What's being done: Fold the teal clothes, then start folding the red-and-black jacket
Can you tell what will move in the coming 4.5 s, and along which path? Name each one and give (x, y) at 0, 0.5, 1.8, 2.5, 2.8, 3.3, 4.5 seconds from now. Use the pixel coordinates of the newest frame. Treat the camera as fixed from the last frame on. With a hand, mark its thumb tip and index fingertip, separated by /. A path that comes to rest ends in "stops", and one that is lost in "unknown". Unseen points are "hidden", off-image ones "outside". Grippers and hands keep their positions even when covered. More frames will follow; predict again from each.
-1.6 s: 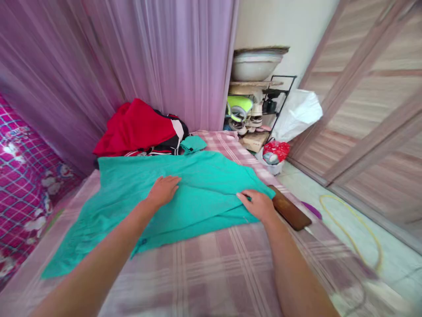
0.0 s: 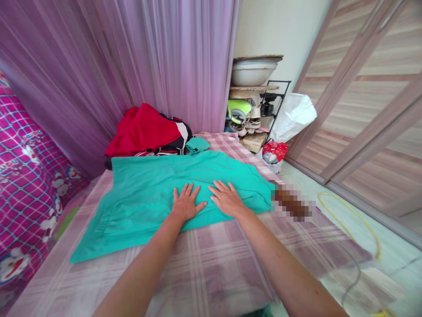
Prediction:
left hand: (206, 202)/(199, 187) (201, 188)/(195, 180) (175, 189)/(175, 183) (210, 223)/(215, 219) (210, 225)/(216, 220) stops
right hand: (212, 195)/(210, 186) (217, 197)/(215, 187) (251, 190)/(245, 187) (254, 191)/(254, 193) (255, 190)/(255, 190) (226, 217)/(224, 209) (244, 200)/(241, 197)

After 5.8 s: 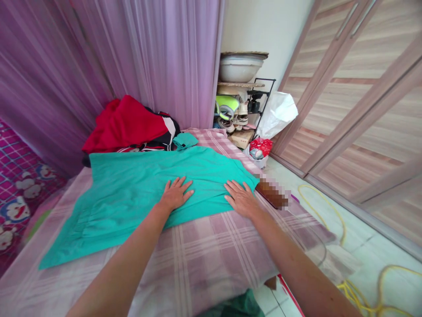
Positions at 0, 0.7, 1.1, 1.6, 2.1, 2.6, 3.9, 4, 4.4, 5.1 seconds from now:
teal garment: (165, 188) (164, 188) (173, 188) (175, 190) (173, 190) (171, 190) (170, 196) (168, 196) (171, 195) (175, 201)
left hand: (193, 191)/(192, 182) (192, 192)/(191, 182) (180, 201)/(177, 187) (115, 217)/(119, 209) (112, 235)/(115, 223) (96, 244)/(114, 224) (134, 212)/(133, 199) (126, 213)/(125, 201) (119, 203)/(115, 206) (147, 182)/(145, 175)
right hand: (226, 195)/(223, 186) (207, 193)/(206, 183) (216, 193)/(214, 184) (219, 192)/(216, 184) (233, 203)/(223, 196) (234, 200)/(223, 194) (203, 196)/(204, 186) (217, 194)/(217, 184) (217, 186)/(218, 181) (186, 169)/(189, 164)

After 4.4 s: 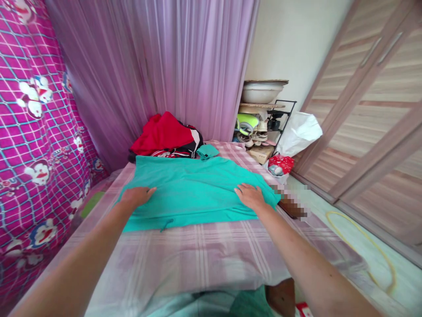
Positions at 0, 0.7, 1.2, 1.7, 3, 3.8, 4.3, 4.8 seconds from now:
teal garment: (194, 191) (195, 198) (198, 200) (198, 198) (196, 197) stops
left hand: (156, 190)/(150, 193) (175, 179)/(174, 174) (162, 172)/(159, 168) (152, 159)/(150, 162) (202, 165)/(202, 162) (213, 160)/(214, 158) (209, 161)/(210, 158) (177, 177)/(177, 171)
right hand: (236, 189)/(236, 186) (208, 172)/(210, 169) stops

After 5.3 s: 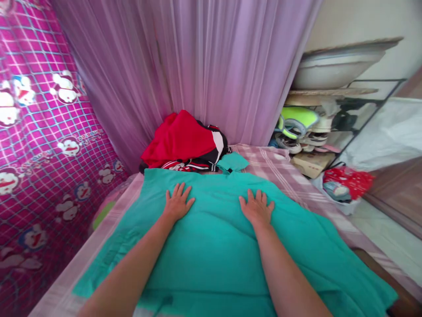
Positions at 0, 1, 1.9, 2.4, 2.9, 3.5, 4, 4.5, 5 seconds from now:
teal garment: (218, 231) (215, 232) (208, 237) (215, 234) (214, 243) (210, 240) (210, 251) (209, 250) (205, 240)
left hand: (193, 199)/(190, 188) (157, 246)/(159, 229) (148, 251)/(149, 234) (147, 246)/(146, 230) (127, 276)/(135, 259) (115, 281)/(136, 261) (105, 302)/(125, 280) (168, 259)/(170, 237) (177, 249)/(177, 228)
right hand: (243, 197)/(250, 191) (266, 245)/(260, 230) (296, 278)/(286, 264) (296, 276)/(285, 261) (298, 285)/(283, 267) (308, 296)/(281, 277) outside/(292, 311) (224, 264)/(221, 236) (245, 265)/(244, 240)

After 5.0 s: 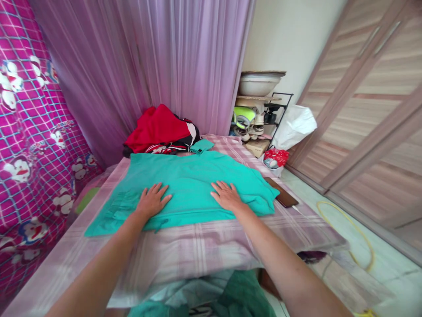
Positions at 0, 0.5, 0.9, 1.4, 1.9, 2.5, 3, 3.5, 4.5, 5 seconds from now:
left hand: (169, 196)/(167, 186) (150, 195)/(150, 187) (148, 195)/(150, 189) (149, 195)/(150, 190) (150, 195)/(149, 189) (150, 195)/(150, 189) (150, 195)/(150, 190) (174, 189)/(174, 181) (155, 194)/(156, 188) (156, 192)/(156, 188)
right hand: (212, 193)/(212, 184) (241, 190)/(241, 184) (236, 185)/(234, 184) (243, 192)/(243, 192) (234, 190)/(232, 181) (245, 199)/(242, 189) (229, 191)/(229, 190) (203, 185)/(201, 176) (236, 195)/(235, 187) (238, 194)/(235, 188)

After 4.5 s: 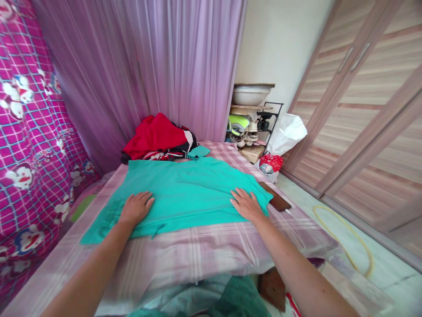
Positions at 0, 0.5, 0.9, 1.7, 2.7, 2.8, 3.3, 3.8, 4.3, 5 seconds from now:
right hand: (231, 199)/(230, 191) (232, 198)/(230, 192) (233, 199)/(230, 193) (187, 193)/(186, 185) (223, 193)/(222, 188) stops

